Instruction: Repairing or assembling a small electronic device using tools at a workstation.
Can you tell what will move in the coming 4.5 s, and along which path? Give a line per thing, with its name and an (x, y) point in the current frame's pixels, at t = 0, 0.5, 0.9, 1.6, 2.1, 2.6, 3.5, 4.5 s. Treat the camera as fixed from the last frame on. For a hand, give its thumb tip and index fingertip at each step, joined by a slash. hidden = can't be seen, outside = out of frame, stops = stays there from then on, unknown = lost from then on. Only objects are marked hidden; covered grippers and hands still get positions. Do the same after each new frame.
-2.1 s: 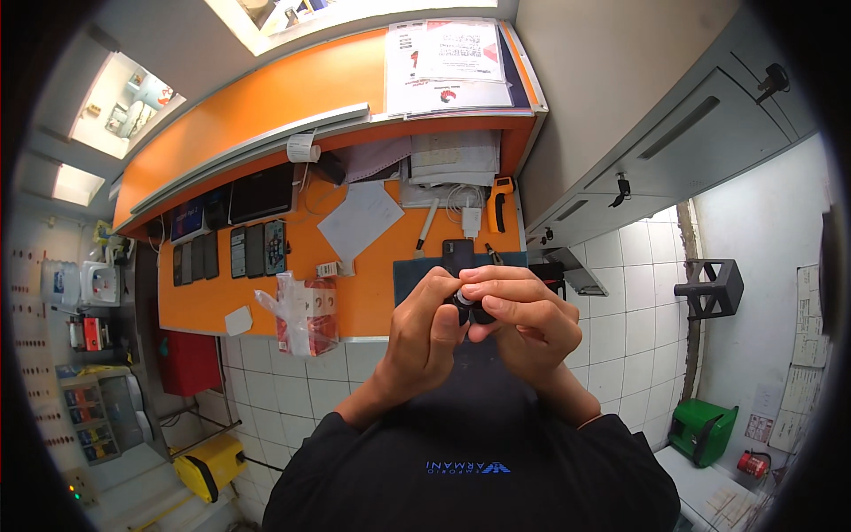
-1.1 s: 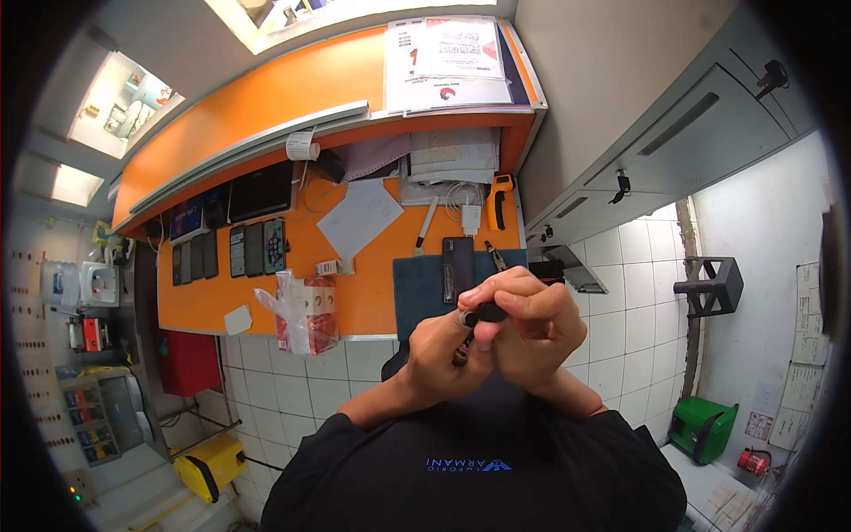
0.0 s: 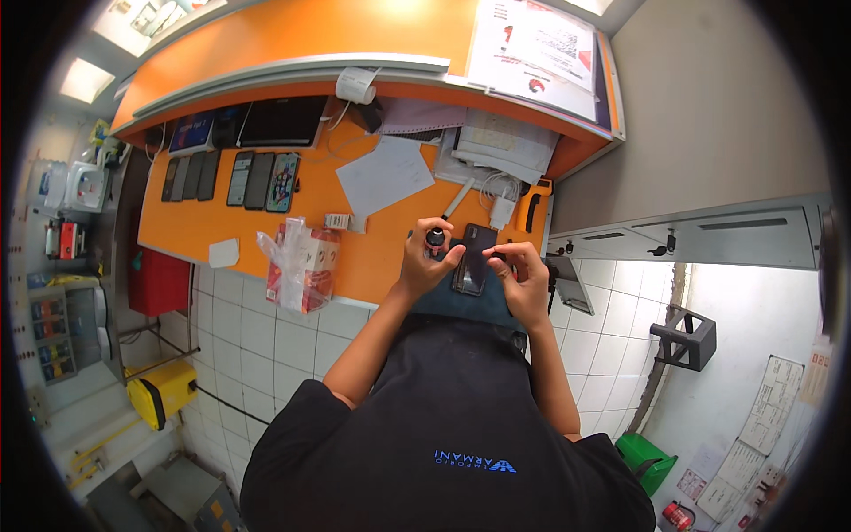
black bottle cap: (500, 258) (500, 282) hidden hidden (491, 294) stops
plastic bag with red boxes: (302, 266) (302, 266) (302, 266) (302, 266) (302, 266) (309, 265) (329, 308) (295, 176)
left hand: (462, 242)/(448, 222) (458, 257)/(437, 230) (435, 240)/(422, 224) (416, 256)/(398, 240) (456, 296)/(460, 308) (390, 321)/(399, 321) (310, 320)/(342, 315) (232, 220)/(287, 187)
right hand: (492, 257)/(497, 248) (491, 280)/(496, 272) (482, 294)/(485, 285) (457, 310)/(457, 303) (440, 324)/(437, 318) (371, 254)/(378, 231) (327, 369)/(319, 364) (283, 260)/(271, 258)

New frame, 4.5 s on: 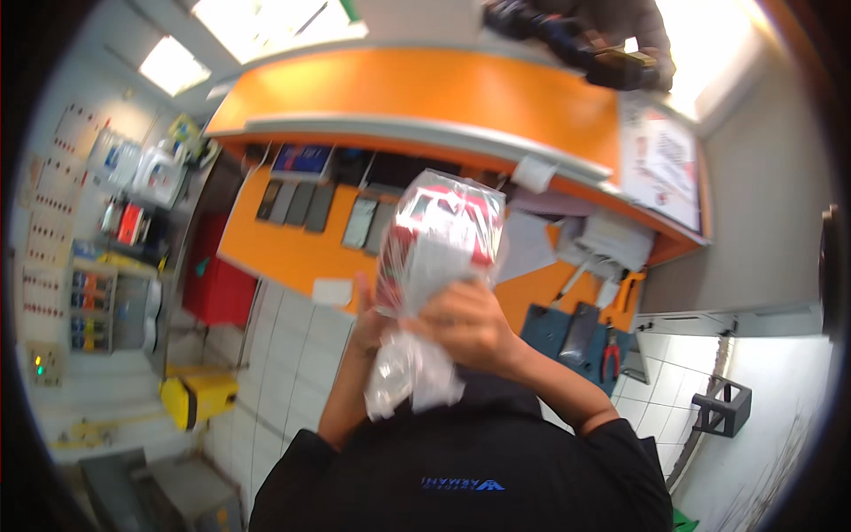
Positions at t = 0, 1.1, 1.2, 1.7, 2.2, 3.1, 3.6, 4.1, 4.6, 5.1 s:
small black ink bottle: (533, 314) (533, 314) (533, 314) (533, 314) (533, 314) (533, 314) (545, 325) (586, 348) (594, 364) (573, 376)
plastic bag with red boxes: (441, 247) (570, 78) (567, 77) (567, 77) (567, 77) hidden hidden hidden hidden hidden
black dropper nozzle: (420, 246) (420, 246) (420, 246) (420, 246) (426, 252) (541, 351) (594, 342) (658, 379) (669, 391) (642, 392)
left hand: (347, 270)/(415, 252) (467, 220)/(492, 218) (458, 275)/(473, 277) (395, 333)/(391, 331) (384, 330)/(386, 335) (512, 330)/(514, 303) (541, 331)/(546, 306) (573, 352)/(589, 321) (578, 367)/(593, 336) (567, 381)/(568, 358)
right hand: (423, 326)/(417, 325) (593, 103)/(598, 90) (577, 181)/(574, 175) (490, 292)/(487, 289) (440, 254)/(445, 253) (538, 351)/(541, 346) (567, 345)/(569, 335) (603, 358)/(613, 349) (606, 364)/(610, 359) (592, 371)/(592, 371)

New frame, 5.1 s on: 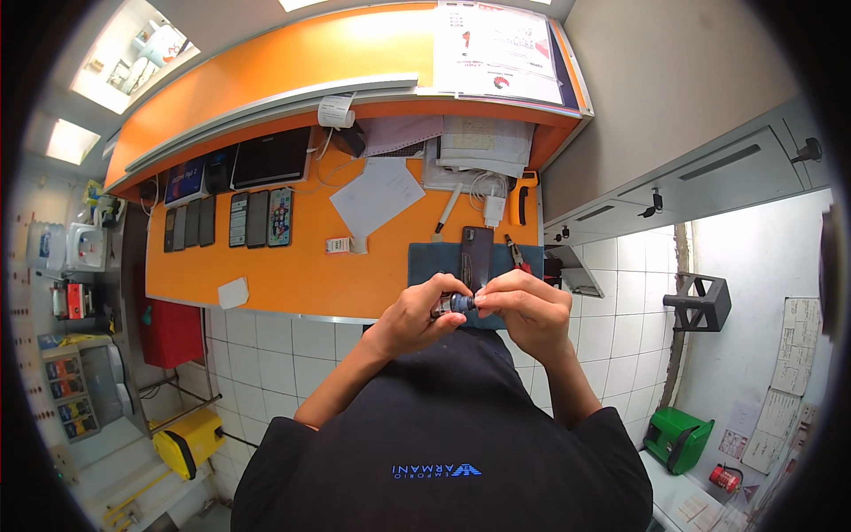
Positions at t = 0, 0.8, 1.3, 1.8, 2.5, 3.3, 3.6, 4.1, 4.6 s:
small black ink bottle: (452, 305) (461, 267) (512, 249) (523, 257) (533, 260) (530, 231) (539, 217) (545, 228) (561, 225)
black dropper nozzle: (475, 302) (480, 255) (533, 242) (527, 248) (517, 250) (520, 228) (529, 224) (502, 231) (513, 232)
white marker pen: (448, 209) (448, 209) (449, 204) (449, 214) (454, 264) (464, 253) (475, 253) (483, 255) (488, 253)
left hand: (469, 312)/(463, 286) (454, 256)/(459, 257) (460, 207)/(446, 191) (451, 214)/(449, 208) (442, 255)/(451, 242) (460, 260)/(462, 242) (470, 260)/(475, 241) (477, 262)/(482, 244) (481, 260)/(484, 243)
right hand: (492, 294)/(485, 294) (477, 265)/(486, 233) (497, 253)/(506, 237) (509, 262)/(519, 243) (533, 268)/(528, 237) (496, 260)/(524, 186) (507, 251)/(532, 168) (533, 253)/(534, 211) (533, 252)/(551, 202)

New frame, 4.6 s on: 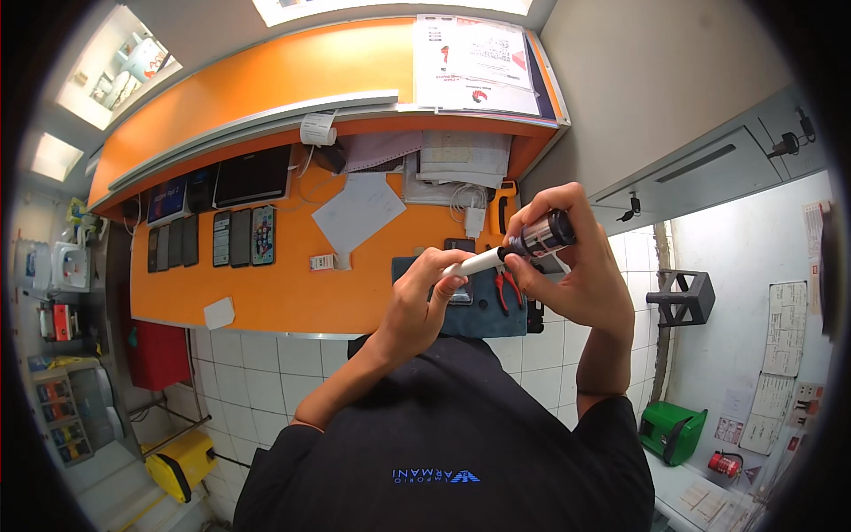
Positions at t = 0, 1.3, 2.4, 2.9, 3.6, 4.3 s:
small black ink bottle: (544, 235) (570, 234) hidden (559, 250) stops
right hand: (517, 261)/(532, 213) (530, 257)/(563, 205) unknown

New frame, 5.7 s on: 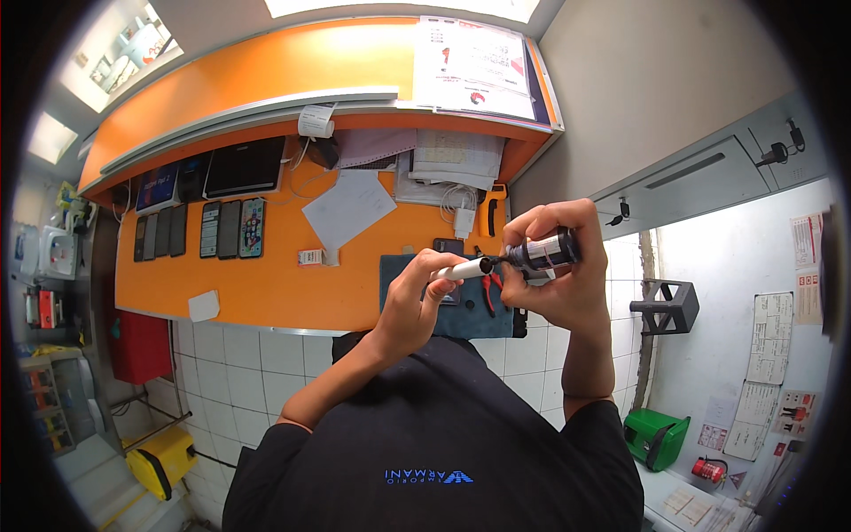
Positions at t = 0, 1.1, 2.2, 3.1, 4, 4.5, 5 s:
small black ink bottle: (547, 251) (527, 238) (400, 235) stops
black dropper nozzle: (501, 258) (490, 255) (397, 234) stops
white marker pen: hidden (450, 273) (370, 287) (351, 297) (391, 284) (420, 289) (427, 301)
red-handled pliers: (491, 287) (491, 287) (491, 287) (490, 276) (501, 271) (514, 283) (500, 291)
black marker tip: hidden hidden (474, 251) (474, 251) (467, 252) (447, 287) (456, 297)
right hand: (506, 264)/(542, 223) (496, 269)/(519, 221) (393, 239)/(398, 226) (472, 308)/(473, 297) (504, 291)/(516, 264) (535, 297)/(535, 264) (532, 285)/(529, 267)

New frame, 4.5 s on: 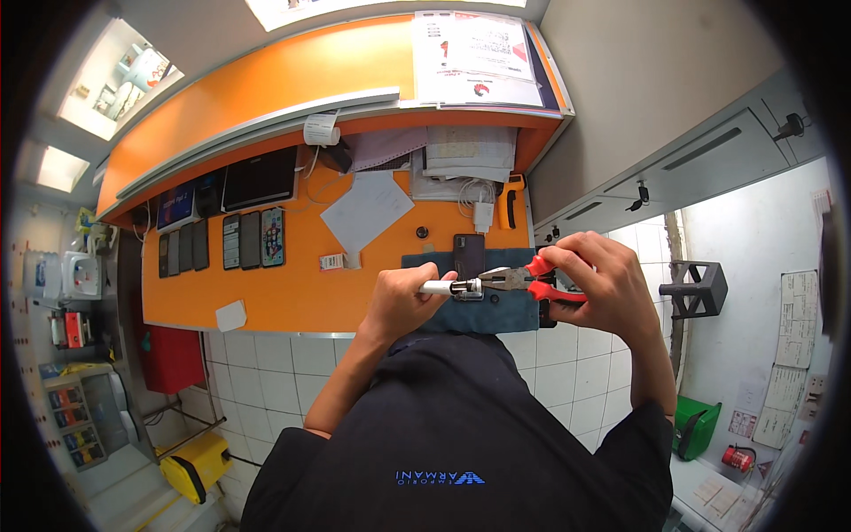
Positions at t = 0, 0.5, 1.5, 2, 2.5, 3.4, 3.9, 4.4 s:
white marker pen: (441, 287) (449, 298) (411, 292) (400, 306) (408, 302) (512, 294) (495, 367) (498, 361)
red-handled pliers: (529, 279) (517, 288) (541, 256) (511, 268) (510, 267) (518, 277) stops
left hand: (457, 275)/(425, 289) (458, 287)/(428, 304) (426, 284)/(404, 302) (426, 291)/(415, 300) (426, 285)/(427, 296) (351, 251)/(396, 190) (314, 229)/(433, 180) (320, 220)/(437, 188)
right hand: (558, 290)/(554, 256) (553, 278)/(548, 259) (557, 273)/(564, 247) (510, 265)/(524, 248) (521, 264)/(523, 256) (470, 296)/(470, 278) (434, 336)/(438, 328) (423, 300)/(417, 297)

